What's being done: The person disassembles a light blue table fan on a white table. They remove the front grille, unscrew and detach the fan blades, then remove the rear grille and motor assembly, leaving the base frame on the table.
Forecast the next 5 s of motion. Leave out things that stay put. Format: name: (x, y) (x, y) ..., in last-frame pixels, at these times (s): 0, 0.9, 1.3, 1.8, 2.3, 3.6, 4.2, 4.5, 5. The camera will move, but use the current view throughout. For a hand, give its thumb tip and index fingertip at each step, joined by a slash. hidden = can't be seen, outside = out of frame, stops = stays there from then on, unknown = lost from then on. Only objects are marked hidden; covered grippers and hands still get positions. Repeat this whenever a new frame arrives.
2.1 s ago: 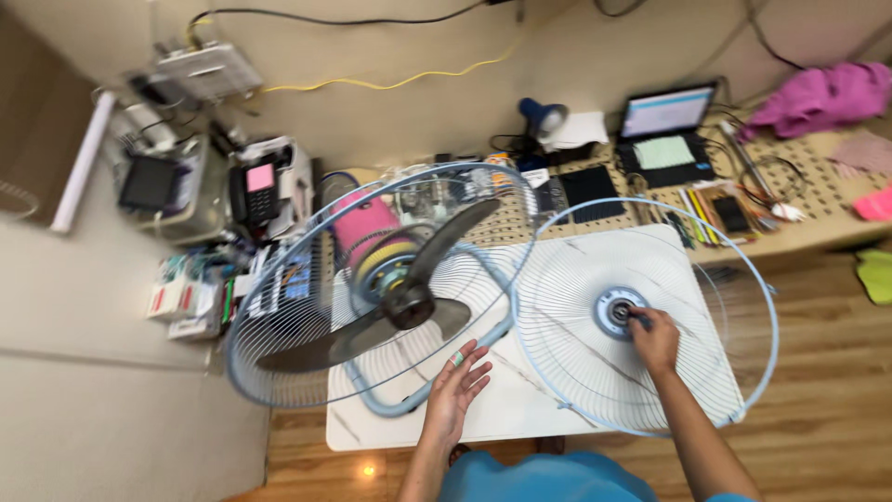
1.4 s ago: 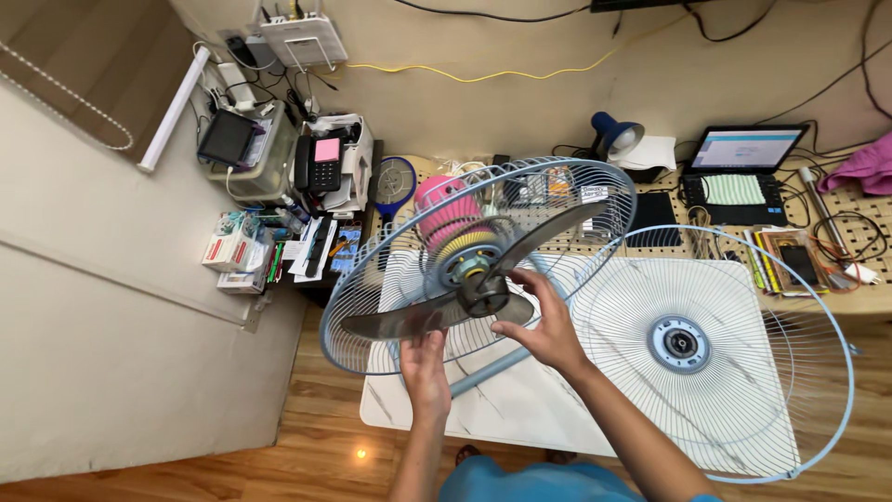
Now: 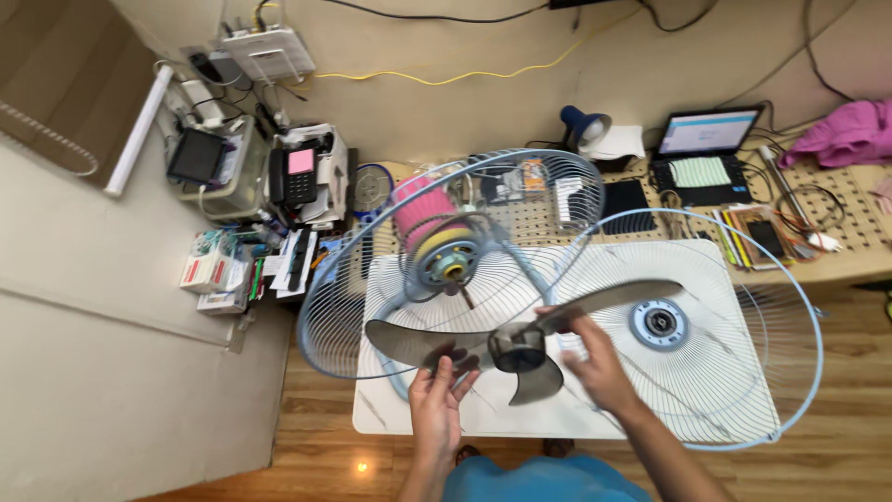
dark translucent three-blade fan propeller: (517, 347) (678, 337) (700, 300) (664, 309) (650, 317) (664, 315) stops
light blue rear wire grille with slotted hub: (449, 262) (449, 262) (449, 262) (449, 262) (449, 262) (449, 262) (452, 265) (442, 263) (430, 261)
pink and yellow fan motor on blue stand: (426, 216) (426, 216) (426, 216) (426, 216) (426, 216) (426, 216) (426, 216) (421, 212) (405, 212)
left hand: (443, 362)/(450, 351) (637, 328)/(650, 323) (605, 287)/(624, 289) (567, 304)/(565, 300) (561, 314)/(556, 308) (568, 345)/(559, 321) (354, 375)/(323, 354) (336, 336)/(271, 292) (320, 314)/(297, 275)
right hand: (552, 359)/(544, 316) (843, 396)/(791, 385) (794, 393)/(774, 373) (736, 382)/(729, 367) (719, 382)/(713, 367) (714, 365)/(715, 351) (505, 282)/(508, 288) (454, 263)/(471, 280) (455, 253)/(463, 280)

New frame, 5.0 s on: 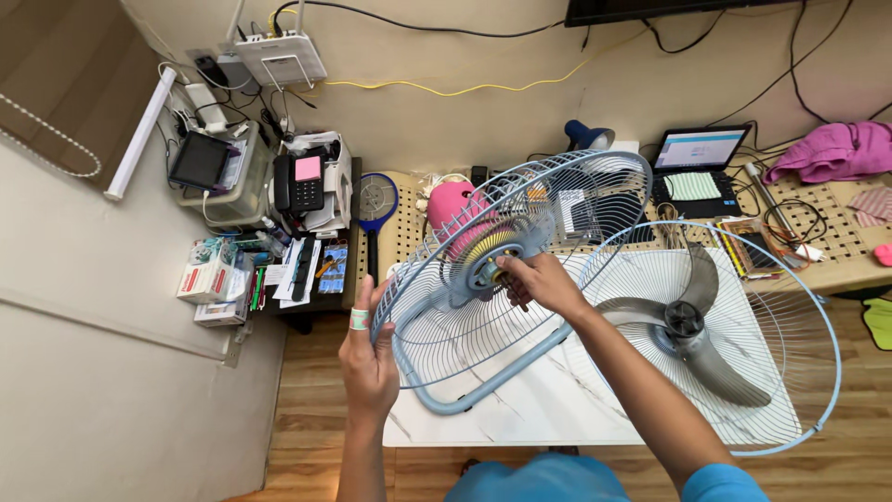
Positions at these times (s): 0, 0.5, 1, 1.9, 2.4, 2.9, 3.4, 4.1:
light blue rear wire grille with slotted hub: (495, 265) (492, 264) (500, 267) (515, 271) (518, 270) (537, 275) (529, 292) (524, 301)
pink and yellow fan motor on blue stand: (461, 218) (458, 218) (471, 221) (490, 222) (494, 221) (506, 231) (491, 244) (485, 247)
left hand: (389, 317)/(367, 277) (390, 321)/(367, 282) (380, 309)/(349, 272) (384, 312)/(351, 275) (390, 313)/(361, 276) (414, 319)/(383, 281) (401, 322)/(377, 280) (400, 320)/(378, 275)
right hand: (501, 260)/(506, 287) (500, 258)/(505, 286) (503, 255)/(513, 287) (547, 269)/(529, 302) (536, 283)/(524, 299) (527, 300)/(515, 306) (519, 283)/(511, 288) (550, 253)/(532, 270)

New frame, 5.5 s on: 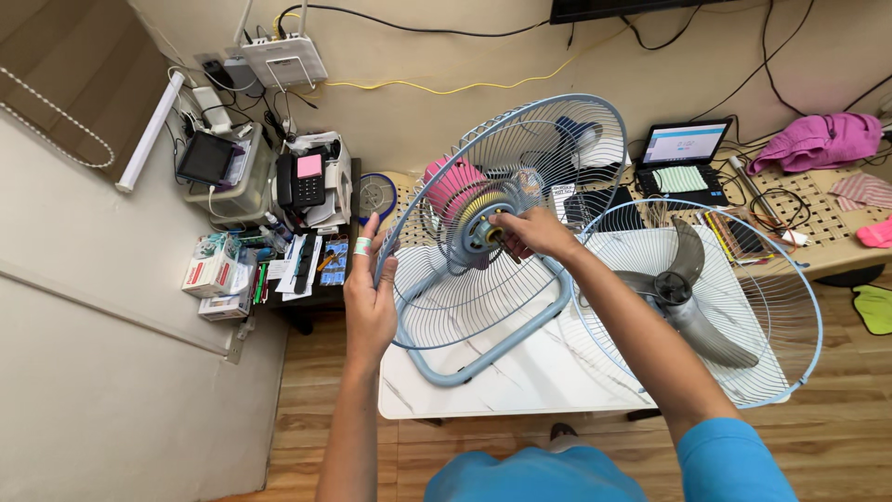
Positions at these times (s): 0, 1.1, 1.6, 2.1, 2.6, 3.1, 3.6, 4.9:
light blue rear wire grille with slotted hub: (488, 227) (485, 222) (464, 212) (455, 208) (462, 196) (489, 227) (495, 217) (465, 201)
pink and yellow fan motor on blue stand: (456, 191) (452, 187) (436, 178) (427, 178) (428, 176) (449, 192) (451, 189) (430, 172)
left hand: (393, 253)/(373, 215) (390, 255)/(372, 215) (390, 262)/(366, 214) (390, 271)/(361, 218) (413, 275)/(377, 223) (405, 274)/(363, 238) (485, 255)/(495, 223) (393, 265)/(372, 197)
right hand: (495, 217)/(507, 241) (480, 246)/(514, 242) (470, 245)/(509, 226) (472, 247)/(502, 252) (486, 228)/(500, 236) (479, 252)/(511, 235) (508, 236)/(503, 240) (488, 228)/(483, 257)

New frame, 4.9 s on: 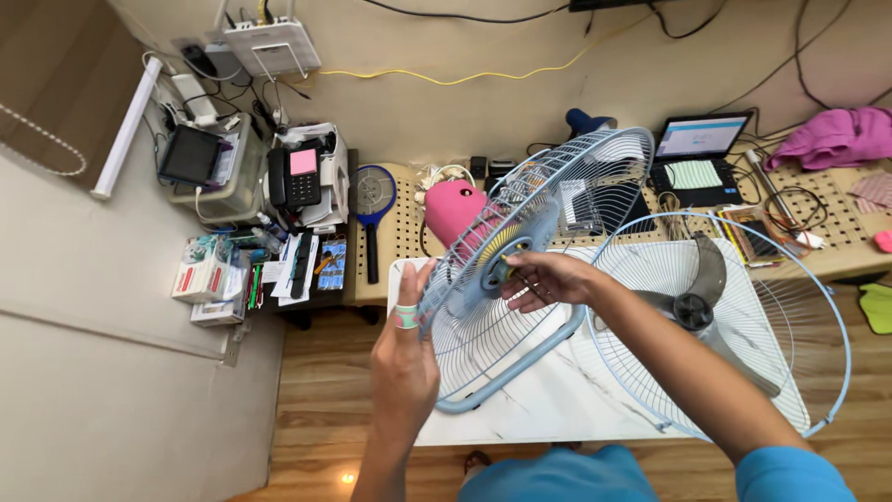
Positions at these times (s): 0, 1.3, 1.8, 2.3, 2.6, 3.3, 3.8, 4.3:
left hand: (421, 327)/(403, 264) (423, 330)/(397, 270) (422, 331)/(396, 268) (421, 333)/(398, 267) (419, 335)/(397, 267) (417, 339)/(393, 271) stops
right hand: (512, 258)/(503, 285) (515, 280)/(539, 264) (499, 285)/(528, 264) (502, 284)/(533, 260) (508, 289)/(520, 261) (505, 292)/(521, 267) (504, 291)/(537, 265) (512, 307)/(501, 303)

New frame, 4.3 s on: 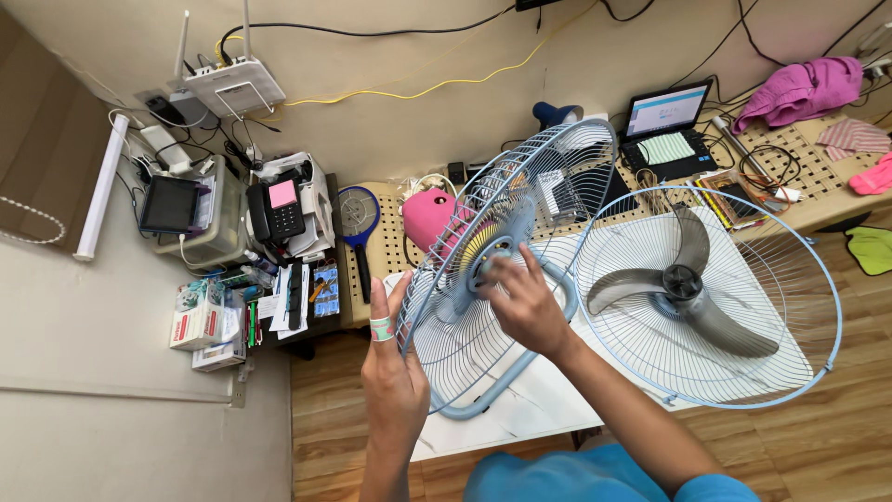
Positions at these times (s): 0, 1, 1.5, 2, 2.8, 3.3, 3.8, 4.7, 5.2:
right hand: (498, 295)/(486, 292) (497, 293)/(508, 259) (504, 283)/(514, 262) (487, 303)/(493, 282) (501, 295)/(506, 283) (500, 298)/(496, 280) (491, 279)/(509, 255) (483, 280)/(506, 251) (483, 331)/(486, 321)

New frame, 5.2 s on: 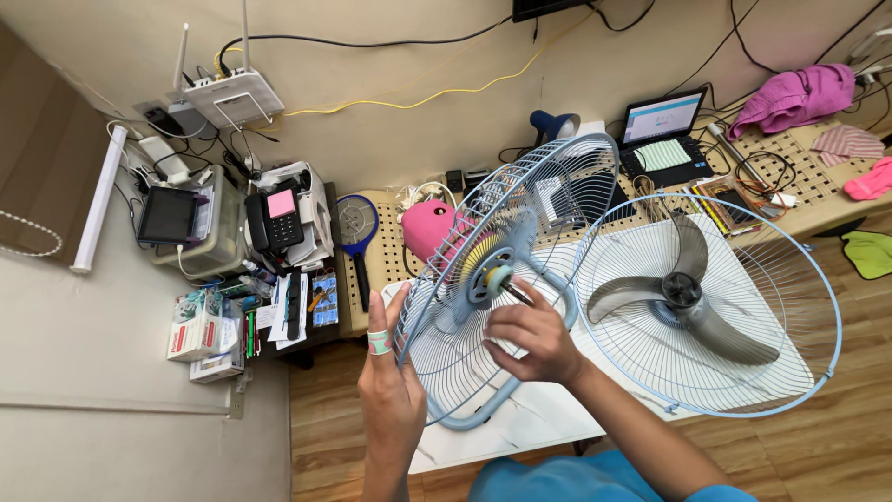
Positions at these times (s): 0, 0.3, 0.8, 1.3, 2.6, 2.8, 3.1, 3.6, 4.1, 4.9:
light blue rear wire grille with slotted hub: (489, 275) (493, 274) (499, 273) (506, 274) (525, 280) (523, 277) (520, 277) (530, 290) (589, 331) (708, 297)
pale green plastic lock nut: (499, 279) (505, 283) (507, 281) (549, 310) (656, 342) stops
pink and yellow fan motor on blue stand: (438, 234) (438, 234) (438, 234) (455, 235) (458, 243) stops
left hand: (401, 354)/(367, 291) (404, 353)/(371, 291) (409, 352)/(378, 293) (411, 356)/(376, 294) (411, 351)/(361, 323) (414, 349)/(351, 321) (413, 351)/(364, 316) (415, 371)/(366, 335) (462, 444)/(395, 415) (596, 273)/(572, 244)
right hand: (486, 344)/(488, 335) (494, 303)/(523, 260) (490, 296)/(516, 264) (533, 326)/(551, 295) (651, 279)/(646, 271) (597, 252)/(595, 240) (582, 255)/(568, 248) (588, 265)/(577, 261) (666, 301)/(654, 295) (864, 288)/(853, 291)

